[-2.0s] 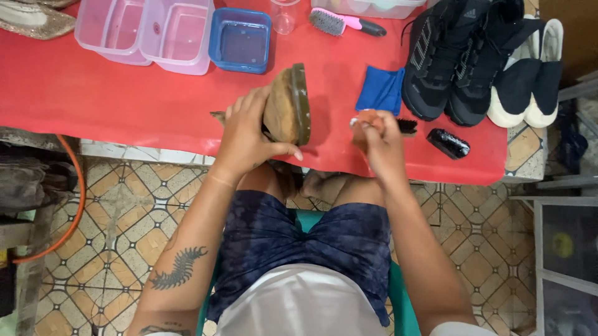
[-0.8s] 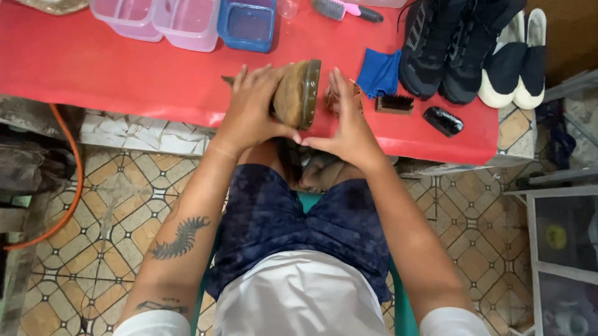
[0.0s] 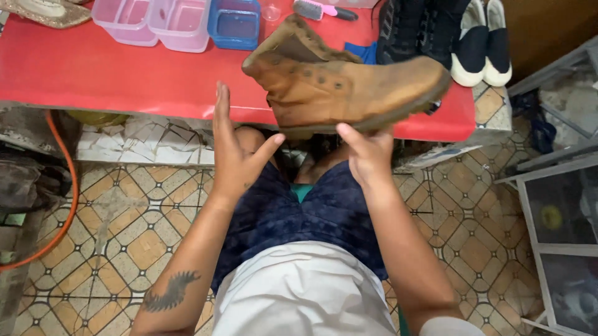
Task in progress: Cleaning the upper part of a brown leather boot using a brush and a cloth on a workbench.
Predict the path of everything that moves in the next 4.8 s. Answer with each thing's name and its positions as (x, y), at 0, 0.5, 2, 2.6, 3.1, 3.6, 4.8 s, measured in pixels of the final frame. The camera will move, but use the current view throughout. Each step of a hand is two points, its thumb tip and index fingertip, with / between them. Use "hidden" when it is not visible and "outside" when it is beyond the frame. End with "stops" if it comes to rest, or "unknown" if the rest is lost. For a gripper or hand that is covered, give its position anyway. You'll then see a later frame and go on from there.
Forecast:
brown leather boot: (336, 86) (350, 121) (330, 147) (329, 147) (317, 141) (290, 130) (341, 40)
left hand: (284, 137)/(223, 85) (292, 154)/(272, 107) (286, 149)/(271, 118) (284, 147)/(272, 121) (272, 134)/(263, 117) (254, 112)/(251, 108) (361, 148)/(281, 77)
right hand: (336, 124)/(368, 100) (388, 162)/(390, 136) (384, 182)/(380, 143) (382, 183)/(380, 143) (375, 166)/(366, 132) (365, 117)/(329, 123) (316, 78)/(390, 54)

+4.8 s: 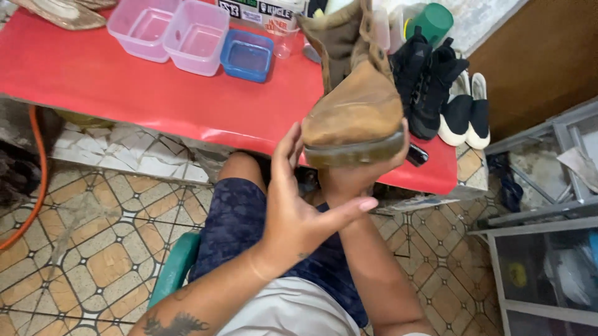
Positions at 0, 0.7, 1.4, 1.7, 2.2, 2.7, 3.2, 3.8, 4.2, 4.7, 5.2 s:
brown leather boot: (353, 98) (321, 97) (332, 107) (333, 105) (340, 112) (302, 110) (276, 127) (269, 111) (276, 98) stops
large black shoe brush: (417, 155) (417, 155) (417, 155) (417, 155) (417, 155) (417, 155) (417, 155) (413, 150) (412, 151) (368, 129) (309, 107)
left hand: (366, 206)/(296, 126) (311, 170)/(283, 143) (233, 159)/(230, 128) (215, 157)/(239, 130) (202, 160)/(239, 132) (218, 145)/(225, 130) (282, 143)/(273, 139) (291, 111)/(263, 132) (302, 99)/(277, 104) (303, 100)/(276, 104) (299, 103)/(276, 107)
right hand: (325, 127)/(395, 118) (285, 151)/(334, 152) (338, 188)/(418, 167) (379, 173)/(377, 135) (386, 163)/(377, 140) (353, 111)/(337, 115) (313, 110)/(315, 107) (406, 169)/(427, 161) (407, 166)/(425, 163) (386, 142)/(370, 142) (307, 133)/(322, 104)

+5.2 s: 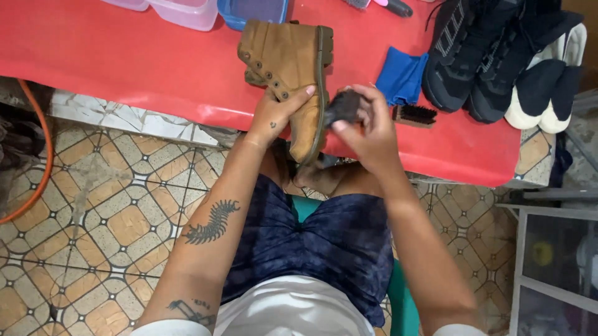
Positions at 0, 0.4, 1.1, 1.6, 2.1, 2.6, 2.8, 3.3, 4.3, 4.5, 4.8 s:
brown leather boot: (293, 75) (291, 73) (290, 73) (289, 77) (283, 83) (254, 157) (262, 183) (291, 226) (311, 248) (306, 247) (298, 251)
large black shoe brush: (342, 107) (338, 103) (327, 141) (333, 136) (329, 158) (342, 302) outside outside outside outside outside
left hand: (326, 87)/(294, 81) (325, 88)/(291, 81) (309, 89)/(293, 82) (310, 95)/(299, 78) (316, 81)/(299, 86) (287, 178)/(303, 157) (306, 224)/(307, 172) (330, 274)/(338, 223) (347, 301)/(359, 244) (347, 302)/(354, 241) (340, 305)/(345, 244)
right hand: (333, 126)/(358, 85) (327, 127)/(340, 82) (322, 163)/(319, 122) (316, 160)/(329, 116) (311, 182)/(322, 136) (322, 315)/(342, 286) outside outside outside outside outside

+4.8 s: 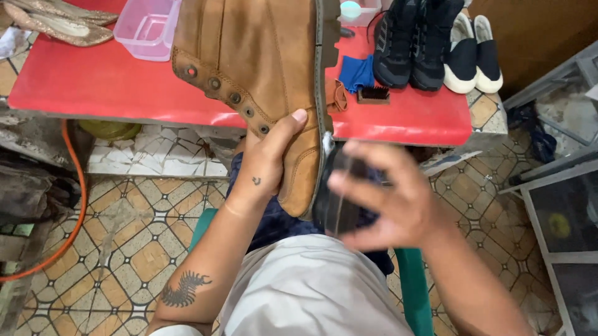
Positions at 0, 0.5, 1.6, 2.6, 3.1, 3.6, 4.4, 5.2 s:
brown leather boot: (267, 79) (254, 81) (240, 81) (290, 98) (288, 98) (283, 91) (285, 91) (288, 97)
large black shoe brush: (338, 189) (338, 185) (341, 162) (343, 169) (344, 141) (338, 115) (340, 180) hidden
left hand: (299, 112)/(299, 87) (291, 105)/(289, 85) (276, 96)/(272, 73) (318, 137)/(314, 97) (314, 138)/(310, 99) (309, 131)/(308, 98) (307, 136)/(304, 109) (306, 142)/(307, 112)
right hand: (333, 232)/(338, 179) (330, 223)/(342, 179) (335, 201)/(366, 156) (350, 214)/(364, 152) (339, 185)/(361, 126) (330, 164)/(362, 104) (324, 224)/(326, 173) (341, 156)/(373, 104)

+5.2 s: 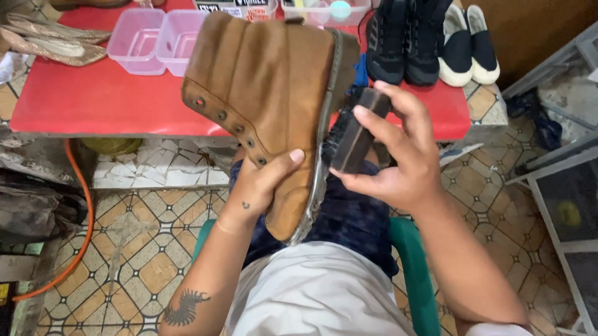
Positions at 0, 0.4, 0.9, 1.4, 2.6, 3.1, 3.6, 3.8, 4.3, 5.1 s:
brown leather boot: (276, 107) (277, 111) (271, 107) (269, 105) (223, 106) (222, 105) (226, 111) (236, 112) (237, 104) (244, 108)
orange cloth: (322, 106) (322, 106) (322, 106) (322, 106) (322, 106) (314, 72) (196, 22) (289, 46) (271, 107) (289, 151)
large black shoe brush: (355, 133) (345, 132) (326, 177) (334, 144) (414, 109) (399, 104) stops
left hand: (297, 151)/(297, 121) (301, 155)/(301, 122) (295, 148)/(288, 115) (299, 142)/(292, 112) (257, 123)/(237, 110) (252, 127)/(242, 106) (257, 138)/(250, 114) (268, 140)/(262, 115) (270, 135)/(265, 106) (273, 130)/(269, 111)
right hand: (333, 163)/(359, 111) (329, 172)/(355, 121) (325, 213)/(326, 164) (328, 179)/(351, 127) (435, 115)/(422, 121) (323, 116)/(325, 93) (330, 82)/(335, 65) (338, 63)/(343, 29) (302, 123)/(287, 105) (307, 157)/(297, 153)

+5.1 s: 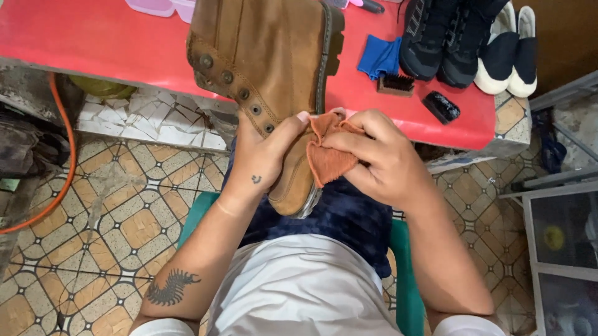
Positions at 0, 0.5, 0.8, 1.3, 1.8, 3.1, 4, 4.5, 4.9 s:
brown leather boot: (273, 79) (261, 75) (237, 69) (258, 77) (241, 72) (212, 69) (227, 80) (232, 79) (223, 81)
orange cloth: (330, 149) (323, 177) (324, 160) (331, 120) (319, 154) (328, 176) (339, 184) (333, 197) (347, 187)
left hand: (303, 112)/(301, 87) (291, 107)/(281, 78) (276, 95)/(262, 75) (315, 101)/(280, 75) (297, 83)/(237, 72) (245, 76)/(229, 56) (264, 83)/(248, 62) (269, 84)/(249, 60) (272, 90)/(259, 59)
right hand: (335, 150)/(325, 144) (322, 182)/(317, 173) (341, 188)/(320, 149) (328, 121)/(323, 113) (315, 152)/(311, 147) (332, 198)/(331, 184) (338, 183)/(324, 187) (333, 200)/(324, 199) (340, 186)/(334, 192)

